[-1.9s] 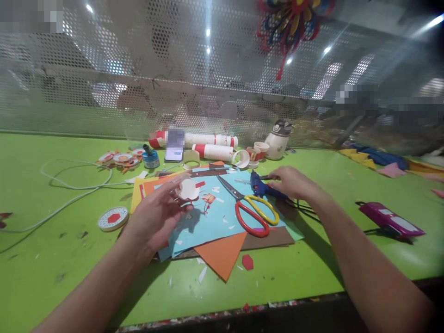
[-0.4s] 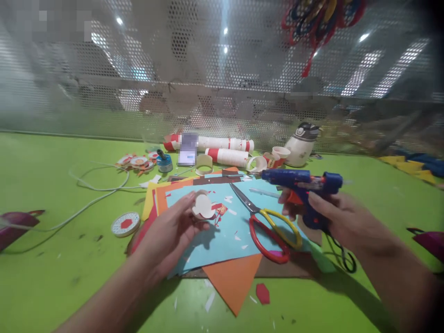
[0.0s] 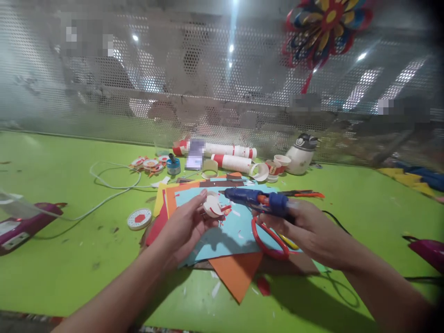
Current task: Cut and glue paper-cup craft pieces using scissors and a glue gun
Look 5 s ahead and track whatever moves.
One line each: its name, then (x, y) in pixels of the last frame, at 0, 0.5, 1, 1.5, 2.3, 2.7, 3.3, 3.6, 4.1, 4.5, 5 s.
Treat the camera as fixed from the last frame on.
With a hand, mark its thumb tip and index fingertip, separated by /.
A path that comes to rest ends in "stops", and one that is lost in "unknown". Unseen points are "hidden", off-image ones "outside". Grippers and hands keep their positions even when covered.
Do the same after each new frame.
blue hot glue gun: (262, 202) (244, 206) (244, 207) (244, 206) (248, 204) (246, 205) (246, 206) (244, 207) (245, 208) (247, 207) (266, 191)
right hand: (260, 217)/(263, 225) (249, 216)/(255, 226) (250, 216)/(257, 228) (250, 216)/(254, 227) (253, 217)/(252, 223) (253, 215)/(253, 223) (252, 217)/(261, 232) (251, 218)/(259, 232) (251, 219)/(259, 232) (253, 218)/(262, 233) (266, 200)/(269, 206)

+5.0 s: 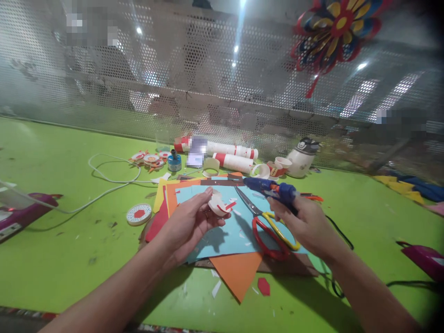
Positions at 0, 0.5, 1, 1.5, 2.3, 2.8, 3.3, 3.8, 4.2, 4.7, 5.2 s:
white paper-cup base with red trim: (219, 205) (215, 201) (211, 198) (211, 198) (214, 201) (230, 220) (232, 226) (232, 230) stops
blue hot glue gun: (274, 191) (293, 194) (283, 201) (289, 210) stops
small red paper strip: hidden hidden hidden hidden (246, 195) (245, 210) (239, 218) stops
left hand: (214, 193)/(222, 197) (211, 191)/(217, 195) (206, 188)/(214, 191) (206, 187)/(214, 190) (210, 188)/(217, 195) (228, 202)/(239, 211) (231, 207)/(241, 217) (235, 209)/(243, 224) (238, 210)/(237, 227) (237, 209)/(238, 223) (234, 209)/(238, 222)
right hand: (270, 200)/(271, 206) (290, 197)/(292, 193) (283, 205)/(283, 199) (242, 214)/(245, 213) (248, 199)/(247, 202) (248, 212)/(244, 213) (244, 218)/(241, 213) (245, 220)/(234, 209) stops

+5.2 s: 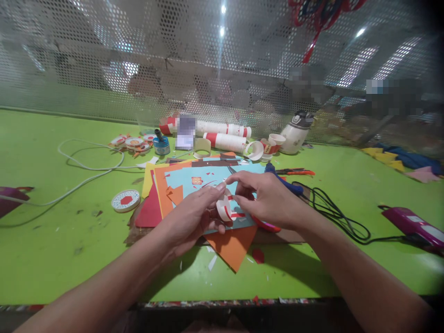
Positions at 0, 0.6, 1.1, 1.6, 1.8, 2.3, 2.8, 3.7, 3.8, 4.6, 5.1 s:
white paper-cup base with red trim: (225, 208) (225, 208) (225, 208) (222, 206) (222, 205) (207, 192) (209, 192) (199, 174) (201, 174) (201, 174) (204, 178)
blue hot glue gun: (284, 181) (284, 181) (284, 181) (284, 181) (284, 181) (284, 181) (284, 181) (284, 181) (284, 181) (285, 174) (308, 157)
small red paper strip: (231, 197) (231, 196) (232, 195) (233, 194) (233, 194) (220, 181) (221, 183) (212, 169) (214, 169) (214, 173) hidden
left hand: (226, 186)/(231, 199) (226, 185)/(232, 197) (226, 187)/(231, 197) (226, 184)/(234, 195) (224, 183)/(233, 195) (210, 174)/(217, 181) (209, 177)/(215, 179) (197, 167)/(204, 162) (198, 167)/(204, 162) (194, 167)/(204, 167) (199, 168)/(209, 173)
right hand: (241, 197)/(225, 186) (240, 195)/(226, 188) (240, 196)/(226, 188) (241, 183)/(236, 184) (245, 178)/(244, 190) (261, 171)/(263, 178) (243, 184)/(244, 194) (274, 175)/(275, 173) (282, 172)/(282, 169) (275, 183)/(275, 179) (285, 173)/(280, 163)

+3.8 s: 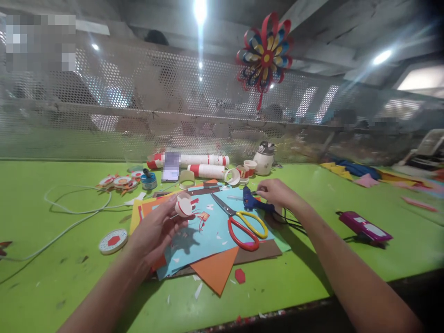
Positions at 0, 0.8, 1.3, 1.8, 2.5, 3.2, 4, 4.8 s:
white paper-cup base with red trim: (184, 206) (184, 206) (187, 210) (193, 213) (192, 215) (193, 216) (194, 217) (186, 212)
blue hot glue gun: (255, 201) (250, 199) (254, 188) (213, 205) (212, 213) (217, 215) (224, 209) (258, 193)
left hand: (181, 202)/(186, 196) (178, 201)/(186, 200) (182, 202)/(191, 205) (187, 202)/(198, 209) (186, 203)/(198, 209) (187, 203)/(198, 210) (187, 203)/(198, 211) (181, 204)/(189, 211)
right hand: (255, 195)/(255, 192) (253, 204)/(253, 200) (256, 195)/(252, 187) (233, 222)/(229, 227) (232, 227)/(232, 231) (236, 231)/(227, 224) (239, 225)/(237, 228) (258, 197)/(259, 193)

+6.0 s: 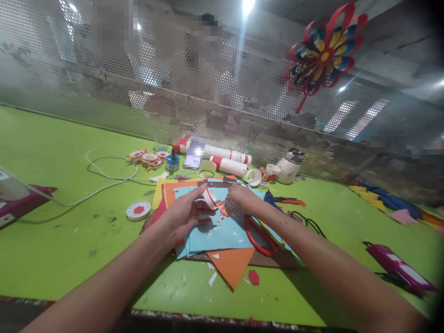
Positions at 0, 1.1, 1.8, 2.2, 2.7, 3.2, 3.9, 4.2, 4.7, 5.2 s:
white paper-cup base with red trim: (210, 199) (212, 199) (213, 202) (213, 203) (217, 206) (218, 211) (220, 213) stops
left hand: (207, 187)/(213, 198) (210, 188)/(216, 198) (214, 189)/(217, 200) (213, 191)/(219, 201) (212, 193)/(221, 206) (216, 194)/(222, 210) (220, 196)/(225, 212) stops

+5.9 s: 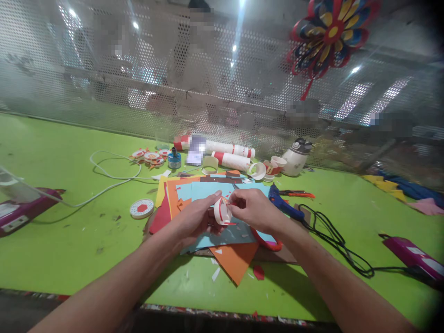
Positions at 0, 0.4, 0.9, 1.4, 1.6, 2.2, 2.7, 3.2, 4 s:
white paper-cup base with red trim: (222, 211) (222, 208) (227, 195) (226, 193) (217, 187) (214, 186) (218, 190) (223, 199) (227, 201)
left hand: (225, 193)/(228, 212) (221, 192)/(230, 207) (224, 201)/(228, 184) (225, 197)/(225, 182) (216, 188)/(218, 178) (212, 187)/(213, 177) (219, 190)/(219, 184) (221, 191)/(224, 190) (222, 192)/(230, 194)
right hand: (231, 208)/(230, 212) (232, 207)/(232, 210) (230, 198)/(235, 202) (231, 196)/(234, 202) (247, 180)/(247, 185) (228, 203)/(228, 196) (238, 188)/(239, 188) (251, 194)/(251, 197) (245, 195)/(247, 198)

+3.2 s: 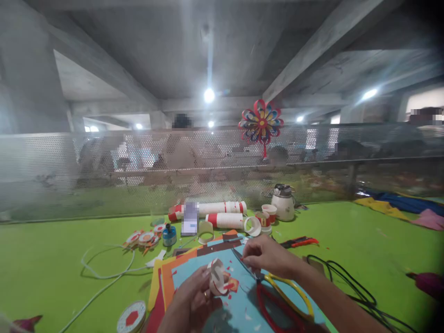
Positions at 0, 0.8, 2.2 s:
white paper-cup base with red trim: (219, 277) (222, 280) (211, 269)
small red paper strip: hidden (235, 265) (227, 276)
left hand: (214, 268)/(218, 264) (215, 270)/(225, 269) (203, 267)/(212, 249)
right hand: (247, 261)/(247, 265) (235, 268)/(239, 271) (224, 276)/(234, 284)

